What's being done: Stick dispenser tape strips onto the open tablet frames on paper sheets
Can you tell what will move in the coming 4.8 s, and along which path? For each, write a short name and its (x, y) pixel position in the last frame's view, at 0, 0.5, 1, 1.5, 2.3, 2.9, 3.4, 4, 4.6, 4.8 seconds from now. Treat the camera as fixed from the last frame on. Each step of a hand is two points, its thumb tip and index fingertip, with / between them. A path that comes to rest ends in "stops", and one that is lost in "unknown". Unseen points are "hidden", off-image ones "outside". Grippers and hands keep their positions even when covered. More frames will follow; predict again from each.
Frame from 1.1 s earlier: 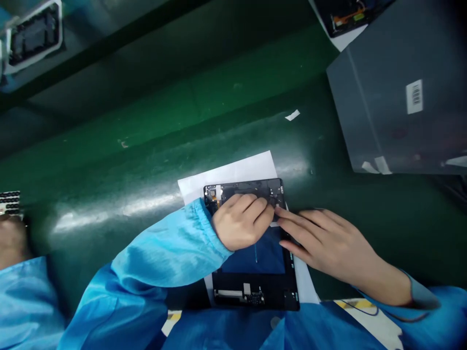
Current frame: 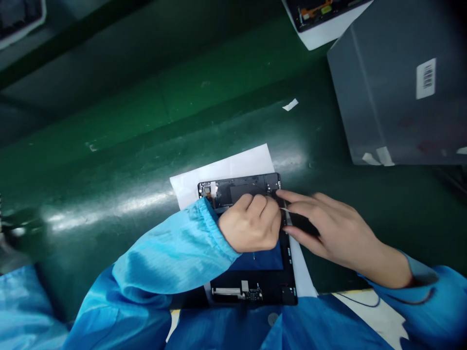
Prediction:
white tape strip: (285, 209) (276, 216) (278, 216) (286, 209) (280, 216) (274, 224) (277, 196) (268, 200) stops
left hand: (276, 211)/(273, 208) (267, 200)/(264, 205) (265, 209)/(266, 205) (265, 212)/(265, 207) (267, 210)/(268, 205) (266, 211)/(267, 204) (264, 209)/(268, 201) (262, 214)/(266, 199) (263, 208)/(273, 193) (263, 208)/(273, 194)
right hand: (287, 224)/(285, 212) (282, 229)/(278, 217) (285, 229)/(280, 218) (287, 226)/(286, 215) (285, 230)/(282, 218) (283, 234)/(281, 227) (289, 227)/(274, 204) (287, 218)/(266, 199) (288, 214)/(266, 196) (296, 220)/(266, 205)

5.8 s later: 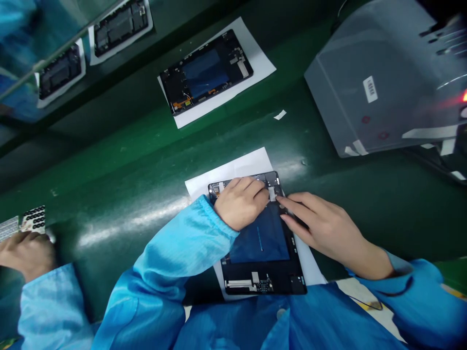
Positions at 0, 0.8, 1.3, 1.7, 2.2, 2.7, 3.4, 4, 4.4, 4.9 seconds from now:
black tweezers: hidden hidden (373, 208) (308, 193) (308, 194) (313, 199) (300, 202) (300, 197) (298, 195) (335, 190)
left hand: (269, 196)/(265, 193) (266, 191)/(264, 190) (268, 192)/(263, 194) (268, 193)/(265, 193) (268, 193)/(267, 193) (267, 192)/(266, 193) (268, 192)/(270, 192) (268, 192)/(270, 193) (268, 198)/(275, 194) (267, 202)/(275, 193)

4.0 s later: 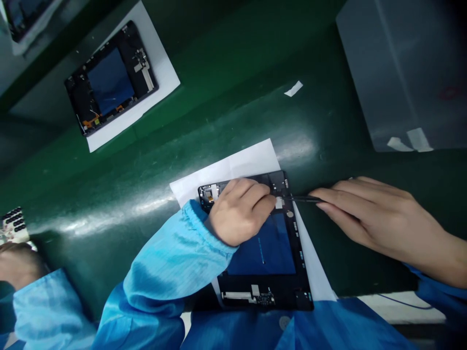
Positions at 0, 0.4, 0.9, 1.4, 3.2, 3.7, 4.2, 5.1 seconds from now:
open tablet frame on paper sheet: (255, 242) (255, 242) (255, 242) (258, 247) outside outside outside hidden
open tablet frame on paper sheet: (111, 79) (111, 79) (111, 79) (111, 79) (193, 169) (247, 218) (241, 231) (248, 213)
black tweezers: (310, 199) (308, 197) (357, 194) (449, 188) stops
white tape strip: hidden hidden hidden hidden hidden outside (349, 162) (193, 174)
left hand: (272, 200)/(274, 199) (272, 206)/(281, 200) (270, 210)/(281, 198) (193, 232)/(190, 219) (203, 193)/(212, 181) (224, 255)/(228, 243) (205, 219)/(197, 191) (215, 207)/(204, 182)

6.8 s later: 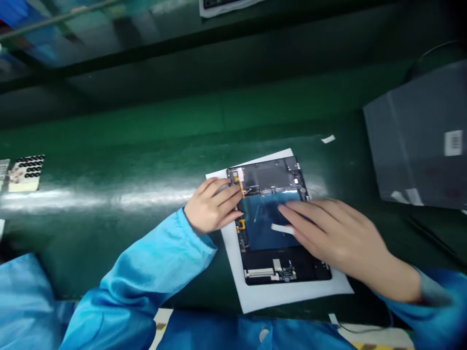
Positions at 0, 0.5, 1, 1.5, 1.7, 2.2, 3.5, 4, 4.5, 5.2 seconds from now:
white tape strip: (282, 228) (252, 213) (257, 207) (246, 196) (248, 195) hidden (252, 189) hidden hidden hidden
white tape strip: hidden hidden hidden hidden hidden hidden outside (298, 200) (305, 198) (300, 204)
left hand: (242, 212)/(243, 194) (244, 222)/(247, 198) (247, 225)/(249, 195) (245, 203)/(253, 196) (246, 202)/(253, 196) (245, 204)/(246, 198) (243, 203)/(250, 191) (288, 193)/(273, 187) (291, 182)/(287, 184) (290, 178)/(285, 183)
right hand: (291, 227)/(277, 211) (259, 204)/(250, 184) (261, 203)/(251, 190) (265, 191)/(246, 194) (265, 192)/(248, 193) (265, 194)/(252, 196) outside (313, 203)/(312, 188) (310, 195)/(312, 176) (303, 197)/(297, 175)

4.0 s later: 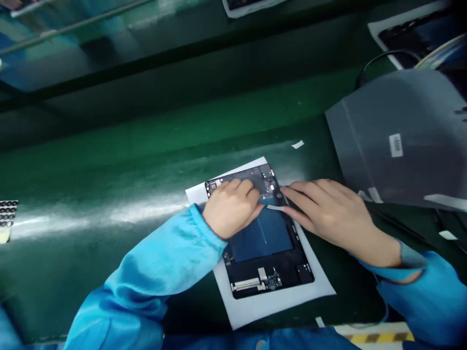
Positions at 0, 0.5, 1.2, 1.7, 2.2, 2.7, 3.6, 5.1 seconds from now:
white tape strip: (275, 207) (280, 205) (276, 212) (279, 213) (280, 212) (283, 215) (281, 213) (270, 187)
left hand: (263, 203)/(250, 198) (266, 190)/(265, 193) (266, 187)/(262, 192) (267, 188)/(263, 191) (268, 190)/(264, 192) (269, 191)/(265, 192) (271, 194)/(266, 195) (266, 192)/(264, 197)
right hand: (289, 210)/(285, 195) (285, 201)/(284, 184) (279, 205)/(272, 183) (282, 206)/(273, 186) (284, 206)/(273, 191) (287, 209)/(275, 194) (286, 208)/(272, 196) (276, 192)/(273, 186)

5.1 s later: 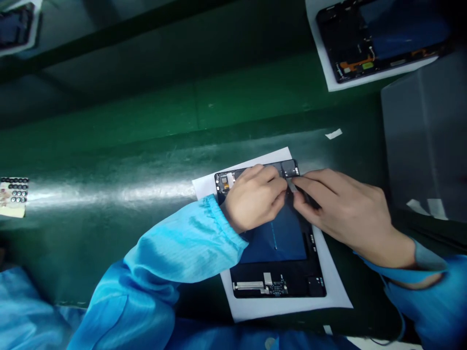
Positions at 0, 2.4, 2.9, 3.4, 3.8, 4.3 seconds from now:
open tablet frame on paper sheet: (387, 34) (245, 151) (282, 256) stops
white tape strip: hidden outside outside (418, 267) (243, 191) (240, 191)
left hand: (284, 189)/(280, 193) (230, 157)/(238, 162) (254, 240)/(237, 234) (249, 222)/(244, 205) (251, 221)/(245, 200) (253, 219)/(246, 199)
right hand: (297, 190)/(294, 183) (242, 209)/(241, 199) outside (394, 263)/(398, 255) (257, 188)/(252, 184) (256, 193)/(251, 186)

